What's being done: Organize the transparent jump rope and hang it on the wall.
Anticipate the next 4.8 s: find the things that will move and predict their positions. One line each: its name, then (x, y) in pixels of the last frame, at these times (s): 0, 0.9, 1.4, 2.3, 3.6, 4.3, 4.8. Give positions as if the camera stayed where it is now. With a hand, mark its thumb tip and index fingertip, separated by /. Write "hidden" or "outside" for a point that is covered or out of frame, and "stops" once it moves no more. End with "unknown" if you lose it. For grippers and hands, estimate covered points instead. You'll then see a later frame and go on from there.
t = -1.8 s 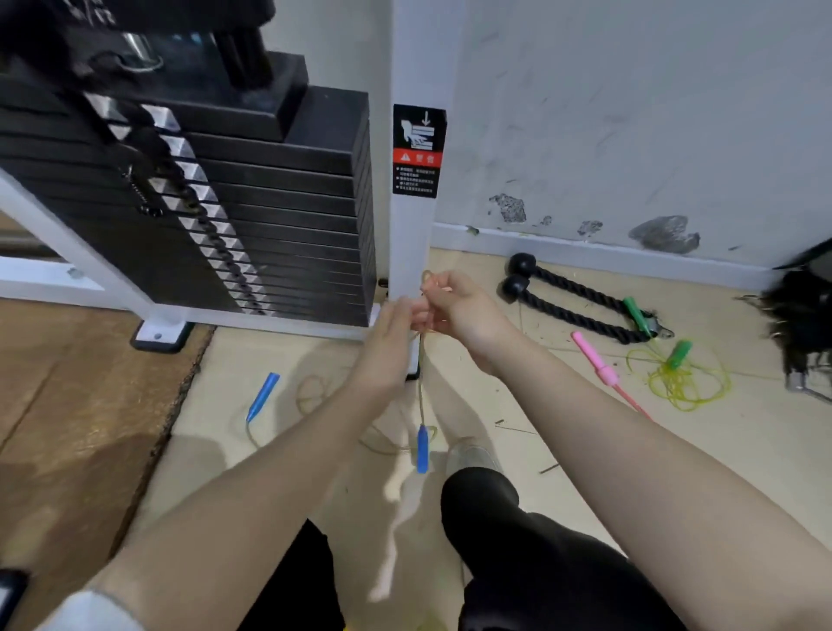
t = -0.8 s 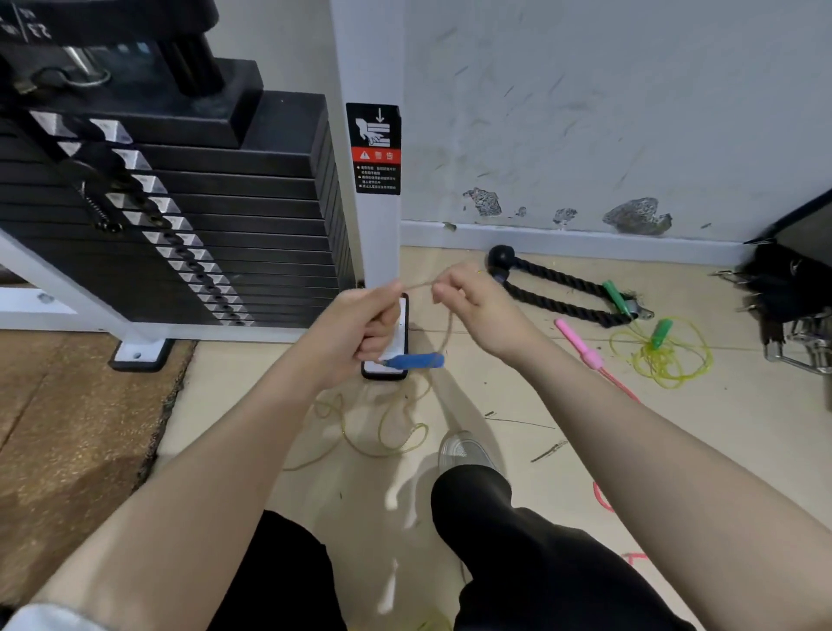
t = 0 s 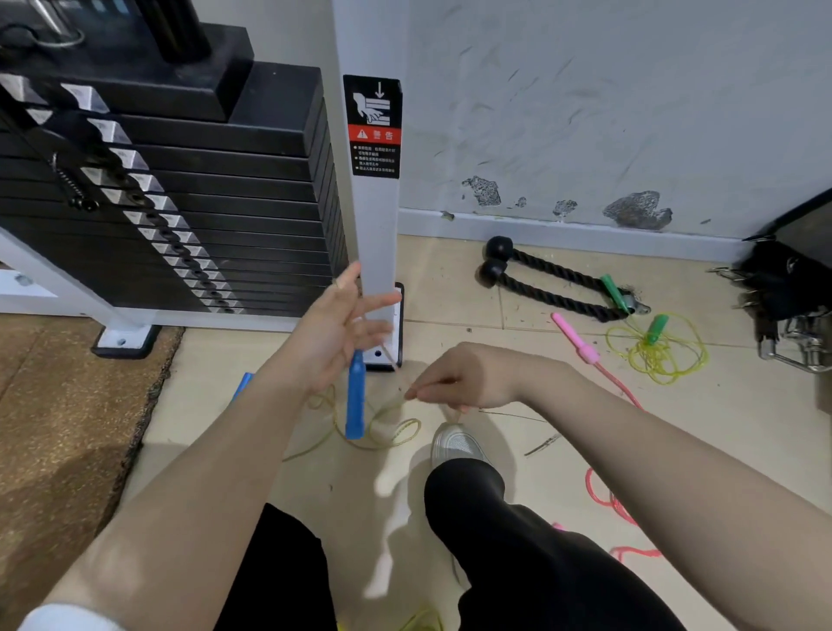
transparent jump rope with blue handles: (370, 406) (374, 398) (400, 393) (380, 384) (405, 391) (377, 402) (382, 361)
left hand: (356, 279)/(364, 262) (355, 280)/(351, 274) (431, 277)/(479, 284) (408, 289)/(427, 274) (438, 330)/(466, 404) (392, 335)/(418, 380) (376, 270)/(392, 267)
right hand: (414, 391)/(418, 406) (424, 412)/(406, 394) (442, 332)/(438, 351) (416, 364)/(412, 388) (431, 349)/(442, 359) (424, 373)/(429, 377) (435, 419)/(425, 420)

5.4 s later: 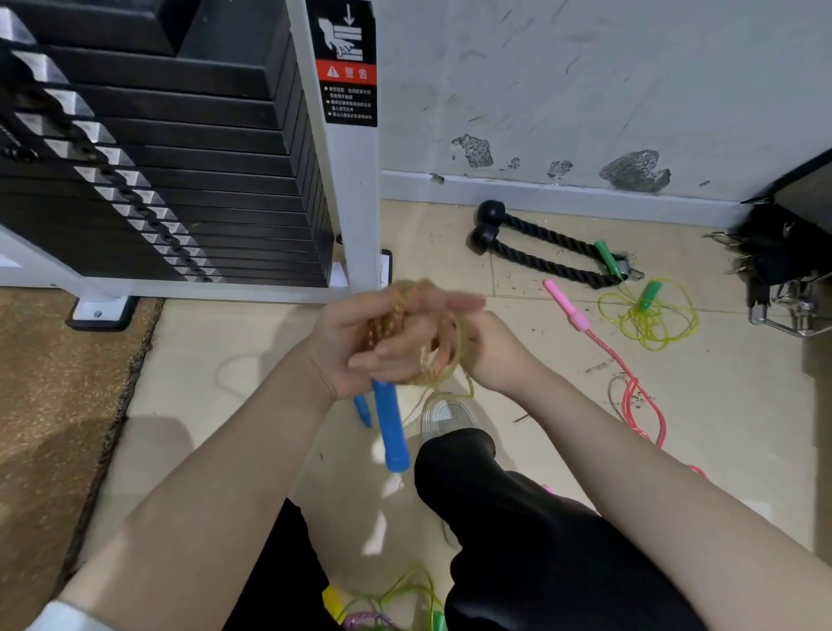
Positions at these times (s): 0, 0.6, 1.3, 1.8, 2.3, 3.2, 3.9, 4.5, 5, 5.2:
transparent jump rope with blue handles: (406, 341) (360, 362) (366, 353) (398, 337) (393, 360) (432, 342) (404, 354) (415, 355) (427, 331) (451, 314)
left hand: (429, 292)/(487, 311) (382, 320)/(394, 319) (369, 284)/(395, 327) (398, 266)/(456, 287) (426, 293)/(436, 361) (415, 275)/(430, 321) (391, 314)/(405, 324) (409, 313)/(427, 325) (411, 289)/(433, 302) (441, 267)/(464, 292)
right hand: (430, 335)/(431, 355) (437, 319)/(434, 333) (407, 350)/(414, 360) (424, 335)/(413, 352) (416, 344)/(419, 350) (432, 301)/(433, 322) (439, 355)/(433, 339) (405, 319)/(404, 305) (450, 275)/(452, 262) (487, 240)/(411, 286)

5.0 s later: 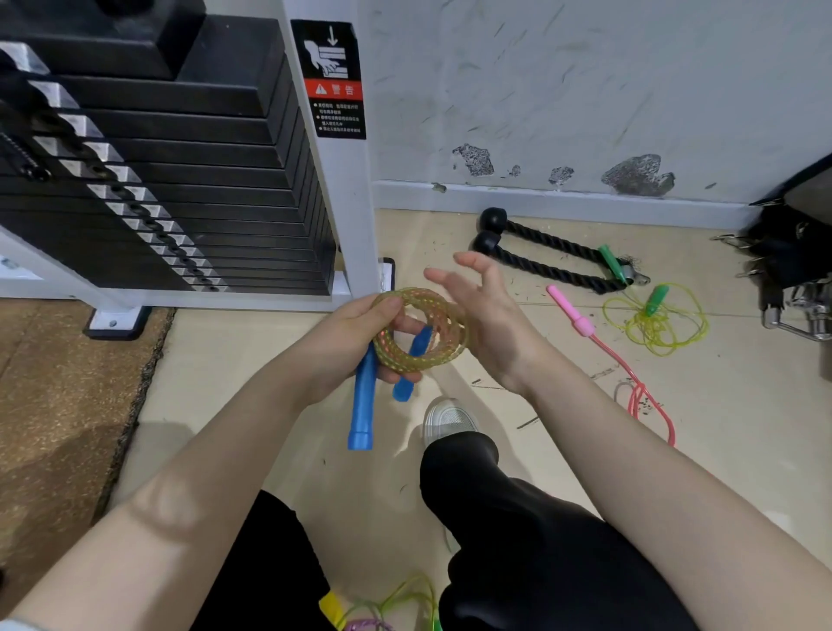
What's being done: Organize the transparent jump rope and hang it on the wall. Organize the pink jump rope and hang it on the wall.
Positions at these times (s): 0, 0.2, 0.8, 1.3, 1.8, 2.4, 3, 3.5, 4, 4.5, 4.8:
transparent jump rope with blue handles: (416, 336) (438, 319) (539, 217) hidden hidden hidden hidden hidden hidden hidden hidden
pink jump rope: (638, 394) (638, 394) (638, 394) (638, 394) (638, 394) (638, 394) (638, 394) (638, 394) (638, 394) (653, 363) (640, 314)
left hand: (400, 294)/(423, 307) (427, 273)/(451, 297) (538, 159)/(536, 195) unknown
right hand: (437, 280)/(441, 268) (473, 246)/(399, 292) (606, 116)/(534, 174) unknown

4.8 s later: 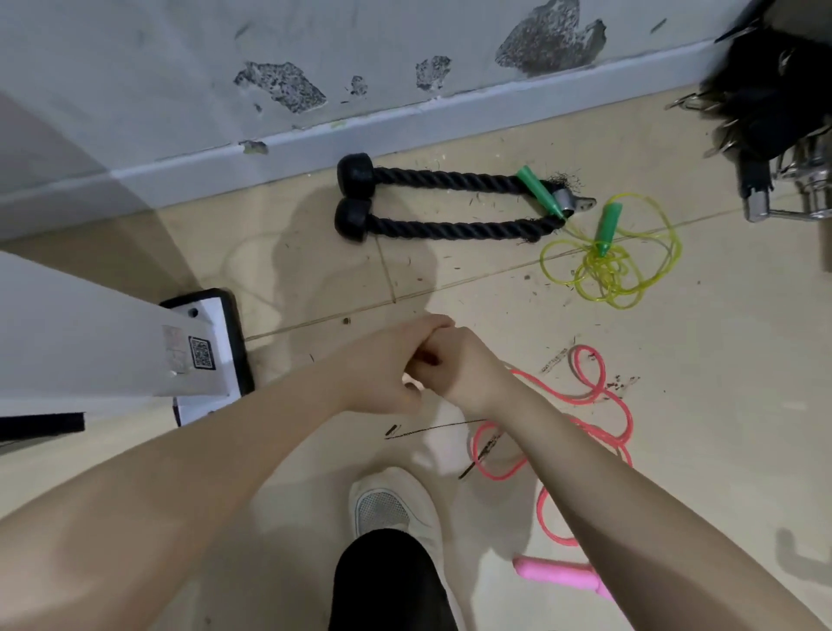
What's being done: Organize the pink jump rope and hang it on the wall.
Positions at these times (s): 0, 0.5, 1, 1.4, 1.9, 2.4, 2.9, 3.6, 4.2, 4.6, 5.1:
pink jump rope: (585, 419) outside hidden hidden hidden hidden hidden hidden hidden hidden hidden
left hand: (416, 385)/(455, 327) (284, 318)/(321, 361) outside unknown
right hand: (413, 364)/(417, 380) (464, 340)/(457, 365) (362, 446)/(404, 468) unknown

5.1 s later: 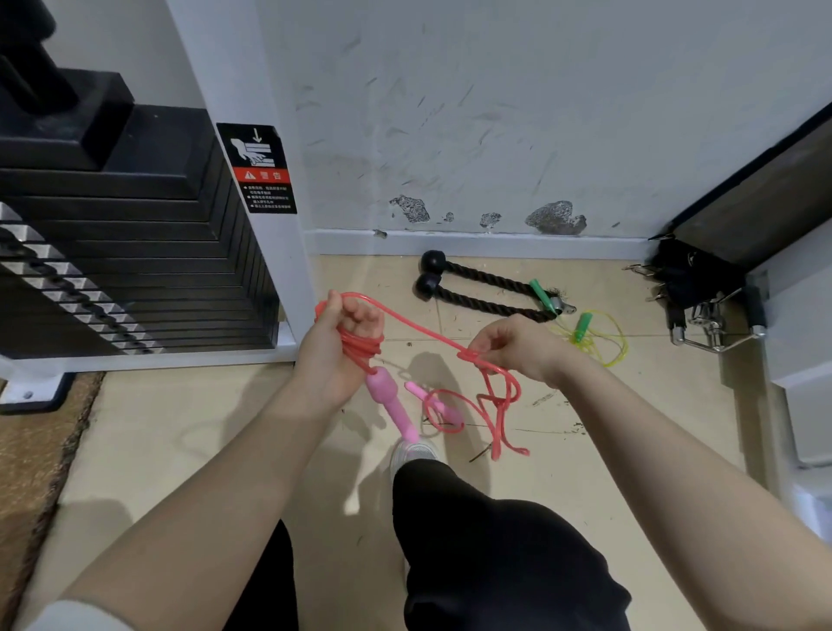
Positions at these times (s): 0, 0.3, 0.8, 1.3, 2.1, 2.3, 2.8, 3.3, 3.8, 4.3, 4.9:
pink jump rope: (474, 375) (478, 336) (451, 345) (461, 368) (435, 358) (436, 353) (434, 340) (405, 360) (404, 370) (423, 367) (424, 355)
left hand: (337, 289)/(352, 306) (316, 314)/(329, 330) (394, 334)/(393, 350) (364, 371)/(341, 383) (410, 343)/(407, 342) (371, 318)/(355, 334) (328, 298)/(349, 341) (300, 373)/(294, 374) (325, 372)/(328, 388) (337, 353)/(338, 357) (354, 386)/(345, 383)
right hand: (478, 363)/(473, 360) (518, 322)/(515, 322) (482, 306)/(491, 326) (477, 310)/(456, 318) (459, 323)/(464, 331) (509, 334)/(511, 327) (537, 282)/(527, 326) (538, 306)/(543, 314) (495, 347)/(527, 357) (568, 301)/(549, 294) (430, 377)/(429, 374)

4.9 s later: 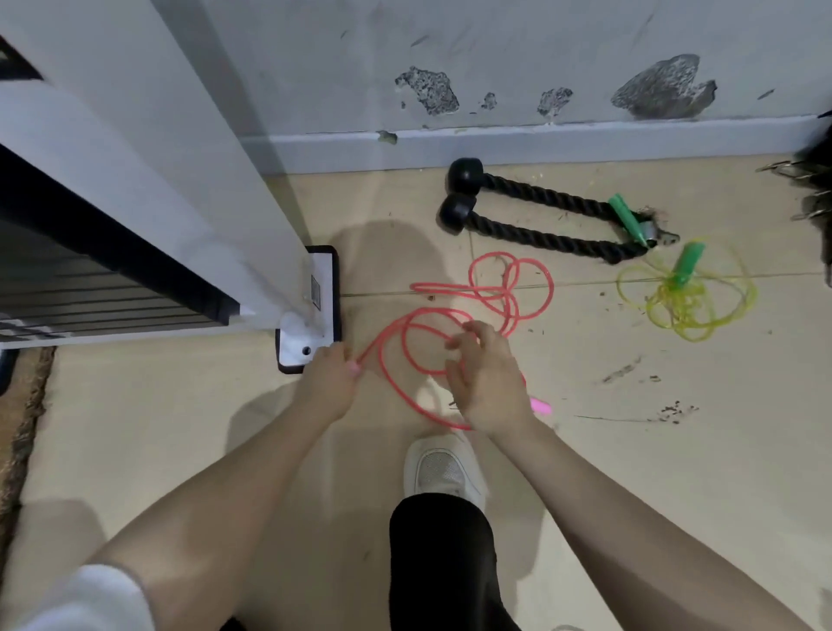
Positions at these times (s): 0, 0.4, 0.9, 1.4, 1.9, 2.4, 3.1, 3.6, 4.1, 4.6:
pink jump rope: (449, 319) (449, 315) (430, 355) (442, 477) (471, 573) (368, 434) (366, 461) (366, 492) (302, 430) (286, 443)
left hand: (351, 365)/(342, 358) (362, 366)/(364, 362) (388, 329)/(431, 329) unknown
right hand: (452, 365)/(452, 355) (445, 368)/(436, 351) (440, 282)/(448, 303) (433, 293)/(467, 326) (324, 295)/(314, 310) (378, 482)/(337, 418) (390, 319)/(400, 397) (339, 323)/(411, 349) (382, 585)/(366, 545) (326, 344)/(351, 382)

